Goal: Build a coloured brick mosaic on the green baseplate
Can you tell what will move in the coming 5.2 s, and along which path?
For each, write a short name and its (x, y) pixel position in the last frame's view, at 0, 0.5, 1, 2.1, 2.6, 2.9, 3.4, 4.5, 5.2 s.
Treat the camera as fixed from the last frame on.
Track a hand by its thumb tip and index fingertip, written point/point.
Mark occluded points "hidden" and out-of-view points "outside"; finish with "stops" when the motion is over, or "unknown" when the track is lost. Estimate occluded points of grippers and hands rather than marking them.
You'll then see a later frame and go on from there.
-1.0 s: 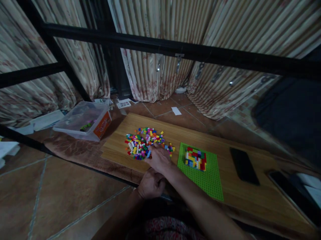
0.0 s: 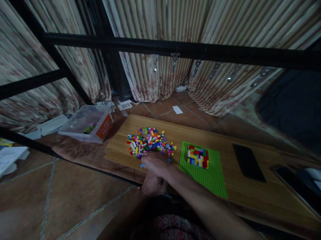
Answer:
long light blue brick: (143, 165) (178, 169) (176, 167) (204, 159) stops
left hand: (165, 179)/(170, 170) (167, 172)/(170, 174) (168, 170)/(170, 172) (200, 163)/(203, 161) (201, 160)/(205, 158) (201, 161)/(206, 159) (205, 157)/(204, 160) (186, 172)/(188, 174) (165, 172)/(166, 173)
right hand: (146, 161)/(142, 164) (182, 162)/(178, 161) (174, 172)/(176, 164) (208, 165)/(205, 162) (207, 163)/(205, 161) (220, 163)/(215, 162) (219, 163)/(214, 161) (217, 166)/(213, 164) (169, 161)/(170, 161)

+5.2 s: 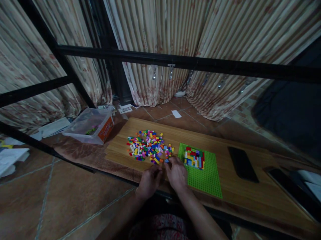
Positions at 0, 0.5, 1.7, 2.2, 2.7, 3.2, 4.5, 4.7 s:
small light blue brick: (167, 161) (193, 159) hidden hidden hidden (198, 158) hidden hidden
right hand: (167, 162)/(167, 162) (194, 160)/(193, 159) (198, 155)/(202, 151) (203, 154)/(203, 152) (200, 157)/(202, 153) (198, 158)/(198, 155) (199, 155)/(203, 154) (199, 155)/(202, 153)

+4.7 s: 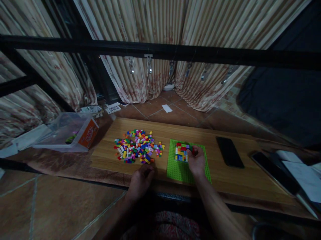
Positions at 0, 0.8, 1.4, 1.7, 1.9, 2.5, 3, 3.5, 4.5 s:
small dark blue brick: hidden hidden (153, 157) (153, 156) (155, 155) (195, 162) (195, 155) hidden hidden
left hand: (153, 171)/(154, 171) (140, 172)/(143, 170) (141, 172)/(144, 168) (142, 170)/(143, 168) stops
right hand: (189, 150)/(192, 147) (150, 165)/(145, 161) (154, 159)/(151, 156) (153, 158)/(151, 156) (157, 158)/(154, 156) (197, 164)/(194, 163) (196, 156)/(194, 158) (196, 157)/(193, 160) (193, 156)/(194, 161)

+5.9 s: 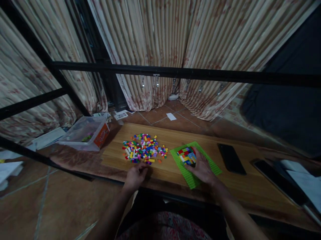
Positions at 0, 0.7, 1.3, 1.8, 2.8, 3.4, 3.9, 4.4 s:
small lilac brick: hidden hidden (155, 154) (166, 156) (191, 158) (190, 157) hidden hidden
left hand: (147, 169)/(149, 169) (132, 159)/(133, 158) (129, 143)/(128, 140) (131, 144)/(132, 141) stops
right hand: (186, 164)/(193, 148) (158, 158)/(156, 157) (154, 156)/(154, 155) (160, 156)/(158, 155) (191, 157)/(191, 157) (191, 156)/(195, 153) (193, 153)/(196, 152) (192, 153)/(193, 152)

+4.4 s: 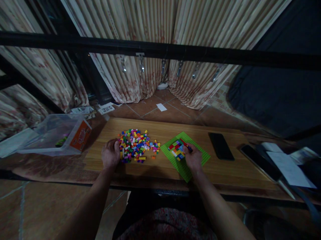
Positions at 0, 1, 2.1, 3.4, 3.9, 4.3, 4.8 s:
long yellow brick: (142, 158) (141, 159) (185, 155) (180, 150) (179, 154) stops
right hand: (184, 146)/(185, 144) (144, 159)/(142, 158) (184, 154)/(182, 153) (186, 145)/(191, 141) (183, 145)/(187, 143) stops

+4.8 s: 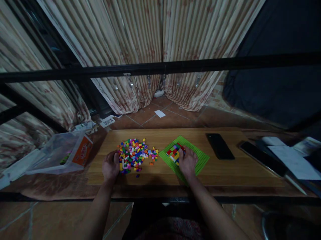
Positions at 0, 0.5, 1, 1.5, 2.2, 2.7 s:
green baseplate with brick mosaic: (184, 158) (185, 160) (182, 160) (171, 160) stops
pile of loose coloured bricks: (135, 155) (135, 155) (135, 155) (131, 155) stops
left hand: (116, 154)/(119, 153) (116, 161)/(114, 157) (152, 176)/(151, 166) (150, 166)/(146, 154) (145, 163)/(144, 154) (153, 159)/(155, 152)
right hand: (181, 149)/(183, 147) (186, 168)/(192, 157) (189, 169)/(187, 156) (181, 169)/(175, 156) (183, 168)/(179, 156) (214, 153)/(212, 149)

